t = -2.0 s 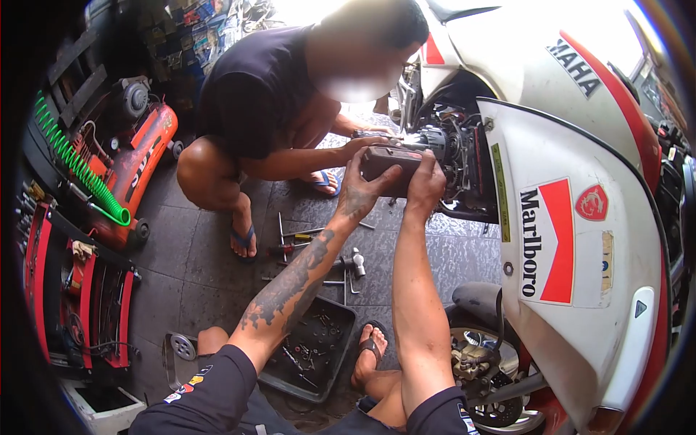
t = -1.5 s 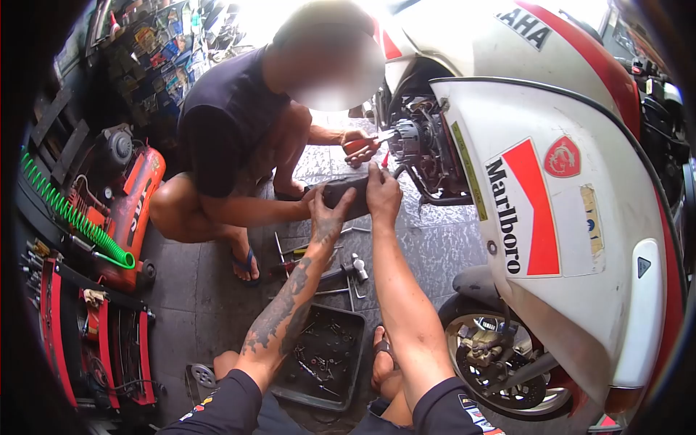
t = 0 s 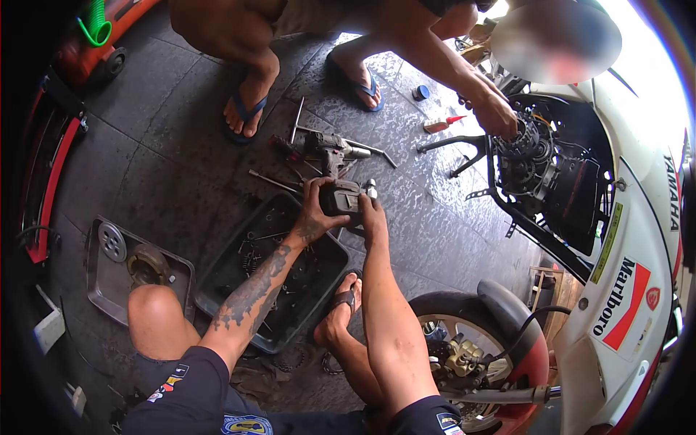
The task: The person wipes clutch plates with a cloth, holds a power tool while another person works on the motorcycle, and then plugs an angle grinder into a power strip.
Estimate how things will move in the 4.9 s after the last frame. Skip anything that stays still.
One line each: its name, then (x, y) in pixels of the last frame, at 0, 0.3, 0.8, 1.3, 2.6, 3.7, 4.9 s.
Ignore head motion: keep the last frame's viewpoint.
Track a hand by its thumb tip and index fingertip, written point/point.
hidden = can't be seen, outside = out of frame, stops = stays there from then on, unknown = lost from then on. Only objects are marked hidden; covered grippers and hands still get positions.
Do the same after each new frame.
cordless impact wrench: (335, 174) (335, 174) (335, 174) (333, 176) (341, 178) (343, 183) (306, 241)
left hand: (347, 219)/(331, 179) (347, 221)/(331, 180) (347, 220)/(331, 179) (342, 227)/(329, 185) (347, 196)/(332, 183) (343, 217)/(329, 189) (310, 241)/(300, 212)
right hand: (363, 193)/(362, 196) (362, 193)/(364, 197) (363, 192)/(364, 194) (356, 197)/(360, 199) (358, 209)/(364, 208) (432, 251)/(441, 260) (293, 365)/(297, 355)

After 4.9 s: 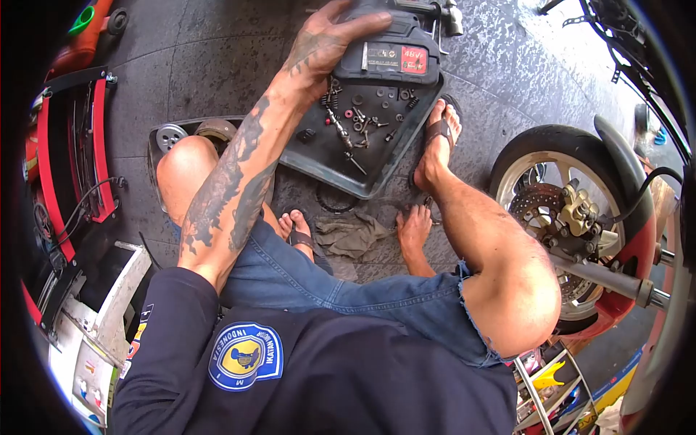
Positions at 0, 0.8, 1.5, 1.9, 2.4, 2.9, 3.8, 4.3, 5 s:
cordless impact wrench: (386, 27) (382, 38) outside (422, 25) (414, 44) (414, 48) (427, 8) stops
toothed clutch plate ring: (336, 198) (339, 207) (368, 212) (355, 220) (343, 219) (339, 226) (356, 219) stops
left hand: (390, 15)/(372, 3) (392, 19)/(375, 11) (431, 21)/(407, 5) (443, 40)/(417, 23) (433, 33)/(412, 24) (431, 32)/(396, 17) (435, 37)/(413, 20) (427, 38)/(410, 22) (431, 41)/(405, 22)
right hand: (391, 211)/(396, 199) (351, 226)/(351, 214) (371, 235)/(373, 224) (368, 244)/(368, 235) (354, 238)/(356, 230) (361, 226)/(364, 224) (369, 212)/(382, 205) stops

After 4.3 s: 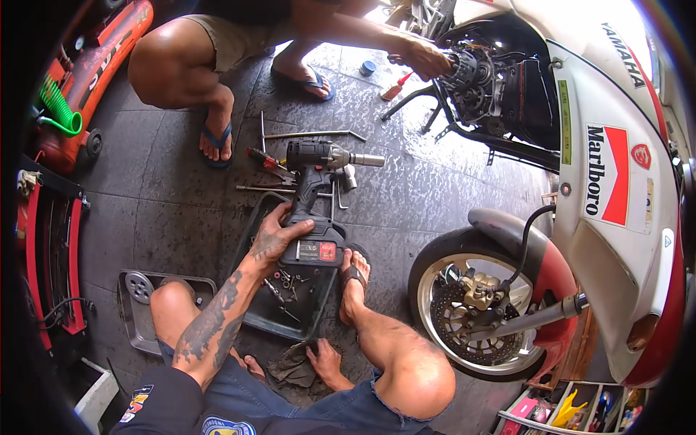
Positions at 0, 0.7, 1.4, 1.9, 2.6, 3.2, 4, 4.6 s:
cordless impact wrench: (310, 196) (309, 197) (307, 199) (307, 197) (358, 169) (405, 102) (420, 80) (423, 76)
left hand: (311, 222)/(303, 206) (312, 226)/(300, 207) (312, 227)/(302, 210) (312, 227)/(304, 208) (368, 190)/(354, 178) (416, 110)/(398, 105) (433, 64)/(434, 69) (407, 61)/(406, 62)
right hand: (307, 348)/(317, 344) (307, 349)/(317, 344) (305, 351)/(313, 344) (305, 353)/(313, 348) (386, 256)/(416, 212) (437, 134)/(429, 123) (456, 98)/(439, 93) (453, 97)/(440, 92)

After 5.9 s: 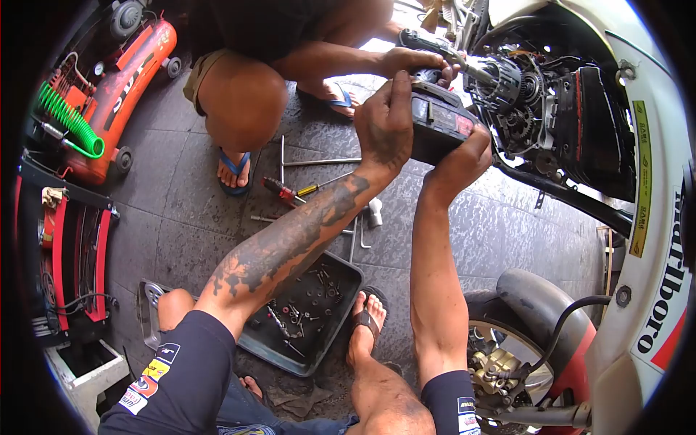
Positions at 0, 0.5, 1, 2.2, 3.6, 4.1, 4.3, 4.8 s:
left hand: (401, 72)/(416, 90) (399, 73)/(414, 90) (402, 80)/(414, 93) (402, 81)/(414, 94) (406, 87)/(415, 97) stops

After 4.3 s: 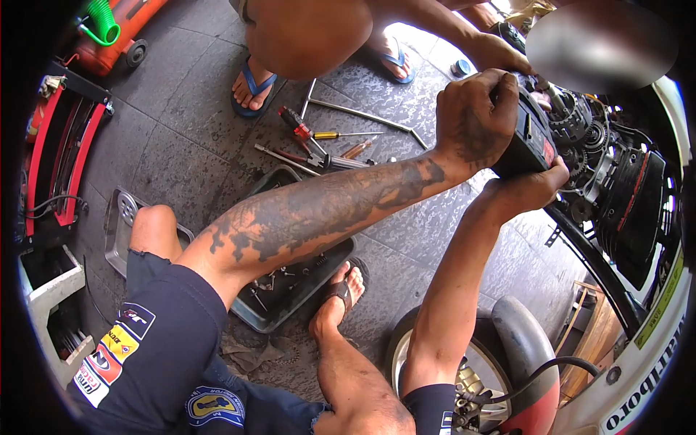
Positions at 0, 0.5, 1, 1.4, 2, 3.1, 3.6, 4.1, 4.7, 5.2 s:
left hand: (512, 79)/(510, 93) (514, 77)/(513, 89) (514, 80)/(510, 93) (551, 117)/(509, 83) (530, 181)/(514, 86) (526, 169)/(512, 77) (526, 169)/(513, 77) (521, 170)/(510, 81) (525, 169)/(513, 79) (526, 167)/(514, 78)

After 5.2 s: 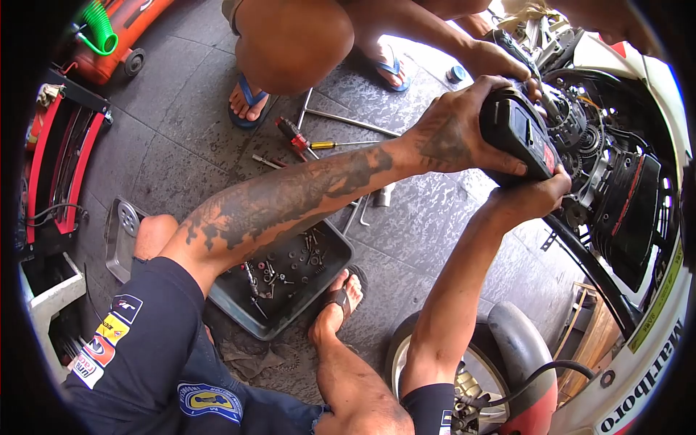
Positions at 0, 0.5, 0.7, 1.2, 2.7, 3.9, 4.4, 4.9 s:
cordless impact wrench: (515, 110) (519, 110) (518, 112) (523, 113) (322, 167) (436, 271) (428, 264) (421, 267)
left hand: (518, 178)/(506, 89) (521, 180)/(511, 89) (521, 180)/(508, 87) (522, 178)/(508, 82) (318, 192)/(321, 174) (383, 263)/(401, 244) (371, 213)/(381, 198) (326, 287)/(343, 272)
right hand: (563, 170)/(550, 154) (565, 172)/(549, 151) (561, 170)/(547, 152) (562, 173)/(544, 151) (342, 190)/(354, 181) (416, 266)/(438, 251) (416, 259)/(428, 250) (414, 269)/(425, 262)

